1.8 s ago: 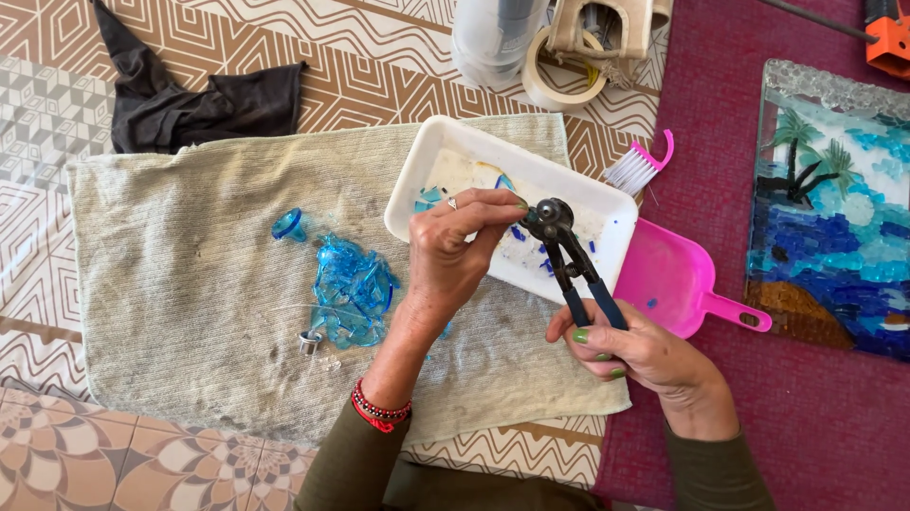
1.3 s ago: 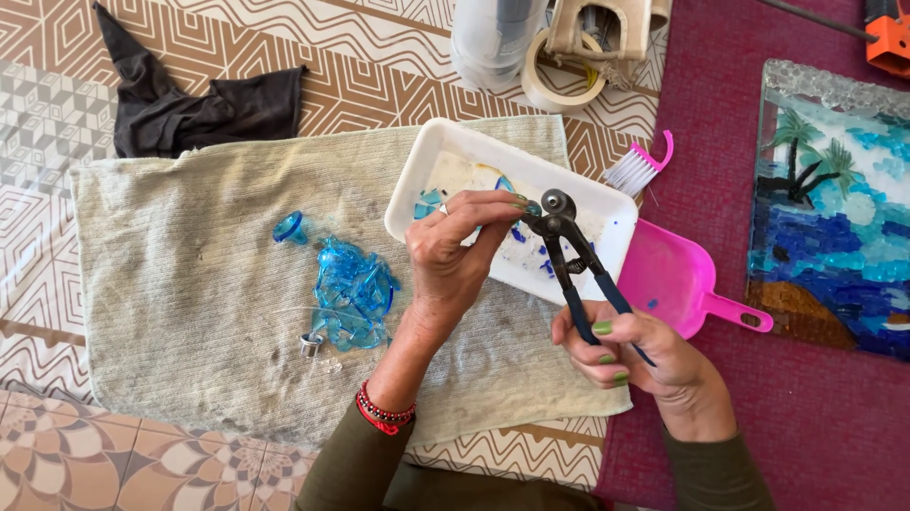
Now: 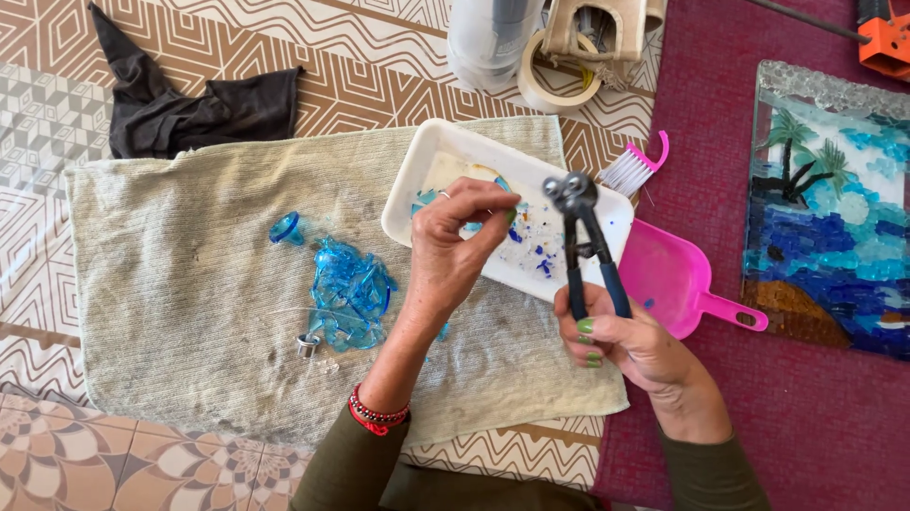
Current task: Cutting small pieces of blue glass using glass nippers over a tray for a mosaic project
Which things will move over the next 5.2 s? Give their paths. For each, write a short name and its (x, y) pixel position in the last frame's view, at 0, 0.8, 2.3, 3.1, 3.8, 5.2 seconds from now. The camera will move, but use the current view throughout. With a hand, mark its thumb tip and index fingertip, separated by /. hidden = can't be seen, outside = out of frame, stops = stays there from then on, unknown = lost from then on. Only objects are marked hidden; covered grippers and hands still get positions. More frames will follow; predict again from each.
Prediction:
black glass nippers with blue handles: (586, 247) (684, 190) (557, 259) (545, 269) stops
small light blue glass piece: (515, 209) (559, 243) (507, 209) (499, 219) stops
left hand: (513, 210)/(517, 196) (558, 260)/(540, 203) (503, 200)/(506, 205) (496, 208)/(495, 212) stops
right hand: (581, 327)/(553, 308) (564, 238)/(602, 230) (576, 327)/(538, 311) (565, 339)/(526, 325) (567, 344)/(528, 329) (571, 350)/(518, 322)

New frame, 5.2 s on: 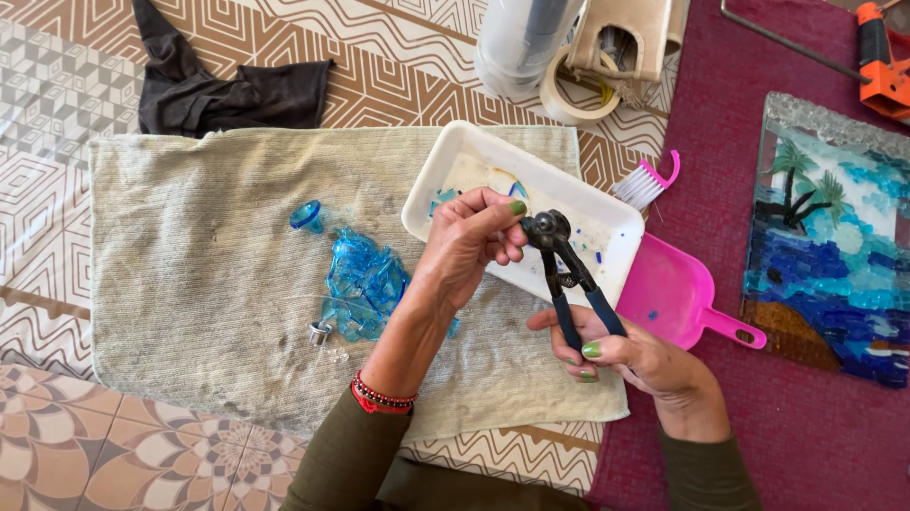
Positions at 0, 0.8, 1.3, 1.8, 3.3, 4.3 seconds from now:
black glass nippers with blue handles: (566, 275) (703, 211) (770, 188) (698, 225) (595, 256) (595, 254)
small light blue glass piece: (525, 221) (539, 226) hidden hidden (665, 305) (665, 305)
small light blue glass piece: hidden (433, 214) (433, 214) hidden (573, 212) (549, 205)
left hand: (520, 207)/(520, 210) (533, 225)/(531, 223) (606, 272)/(603, 276) (486, 215)/(497, 213) (546, 220)/(543, 206) (531, 211)/(533, 195)
right hand: (585, 351)/(532, 323) (662, 315)/(632, 255) (692, 291)/(665, 239) (666, 317)/(639, 277) (597, 327)/(575, 314) (596, 325)/(573, 312)

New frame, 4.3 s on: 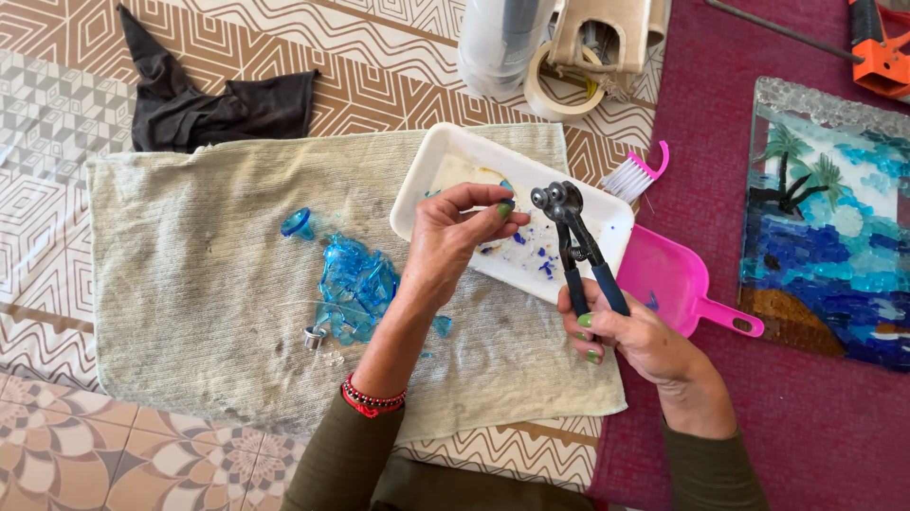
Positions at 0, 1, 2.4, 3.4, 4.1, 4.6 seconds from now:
black glass nippers with blue handles: (577, 250) (554, 270) (546, 275) (556, 265) (570, 255) (565, 259)
small light blue glass piece: (509, 203) (505, 222) (495, 227) (500, 225) (489, 208) (500, 214)
left hand: (510, 209)/(511, 193) (510, 225)/(509, 221) (500, 234)/(503, 227) (504, 233)/(517, 193) (494, 211)/(496, 203) (504, 213)/(501, 206)
right hand: (581, 321)/(559, 308) (564, 333)/(547, 328) (565, 346)/(542, 339) (576, 335)/(559, 328) (584, 328)/(563, 317) (581, 332)/(561, 320)

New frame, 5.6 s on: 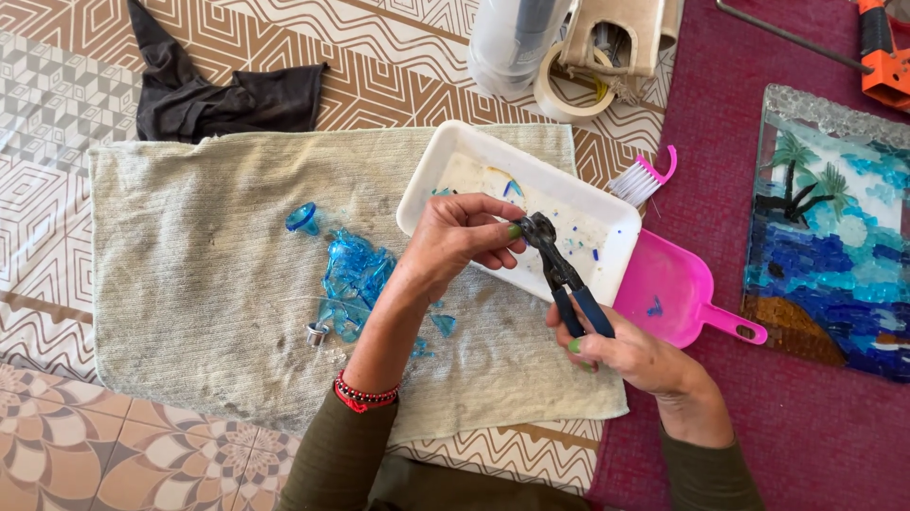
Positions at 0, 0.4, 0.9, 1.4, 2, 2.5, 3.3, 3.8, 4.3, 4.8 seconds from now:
small light blue glass piece: (519, 224) (516, 227) (514, 231) (511, 233) (510, 230) (517, 224) (513, 225) (512, 226) (514, 220) (503, 201)
left hand: (518, 232)/(523, 216) (513, 234)/(519, 223) (510, 237)/(518, 226) (507, 239)/(513, 230) (507, 241)/(509, 209) (517, 230)/(517, 217) (512, 231)/(512, 217) (509, 233)/(521, 220) (510, 228)/(519, 212) (498, 203)/(502, 198)
right hand: (578, 345)/(554, 338) (577, 348)/(563, 347) (576, 354)/(555, 348) (574, 351)/(563, 354) (575, 351)/(544, 339) (575, 347)/(543, 334) (570, 345)/(553, 346) (571, 346)/(558, 348) (572, 344)/(560, 347) (598, 345)/(549, 335)

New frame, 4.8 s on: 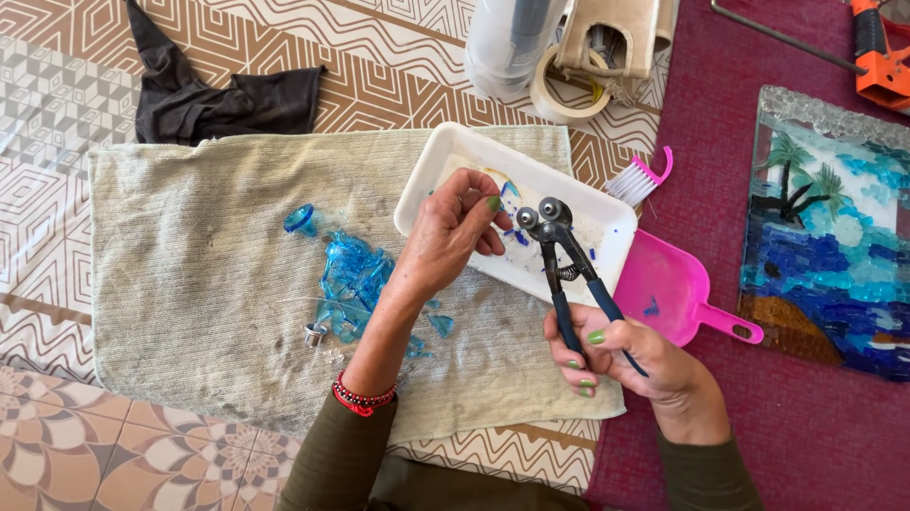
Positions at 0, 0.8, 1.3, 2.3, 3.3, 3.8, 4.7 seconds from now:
black glass nippers with blue handles: (569, 267) (563, 265) (554, 274) stops
small light blue glass piece: (499, 202) (517, 214) (509, 224) (506, 231) stops
left hand: (494, 204)/(499, 198) (518, 221)/(522, 207) (508, 230)/(511, 211) (499, 240)/(518, 223) stops
right hand: (594, 344)/(546, 334) (576, 344)/(542, 326) (569, 347)/(553, 347) (573, 349)/(557, 352) (572, 352)/(544, 338) (570, 347)/(558, 351) (574, 344)/(556, 338)

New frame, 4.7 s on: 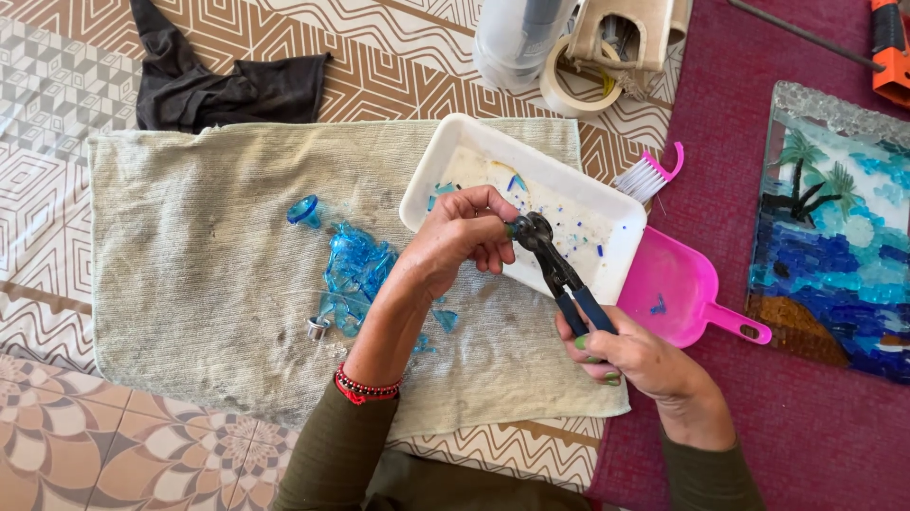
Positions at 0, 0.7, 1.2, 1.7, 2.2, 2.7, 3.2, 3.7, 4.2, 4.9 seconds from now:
black glass nippers with blue handles: (559, 273) (584, 257) (581, 257) (583, 255) (583, 254) (587, 251) (586, 254) stops
small light blue glass piece: (512, 226) (515, 214) (522, 208) (524, 207) (517, 204) (523, 193) (518, 200) stops
left hand: (505, 235)/(520, 220) (505, 225)/(525, 204) (517, 217)/(530, 199) (524, 207)/(522, 202) (518, 199)/(524, 199) (500, 211)/(526, 178) (508, 198)/(517, 174) (511, 202)/(516, 178) stops
right hand: (581, 342)/(562, 336) (597, 332)/(573, 320) (589, 336)/(566, 316) (591, 334)/(568, 316) (590, 333)/(567, 315) (595, 330)/(569, 310) (594, 332)/(568, 314) stops

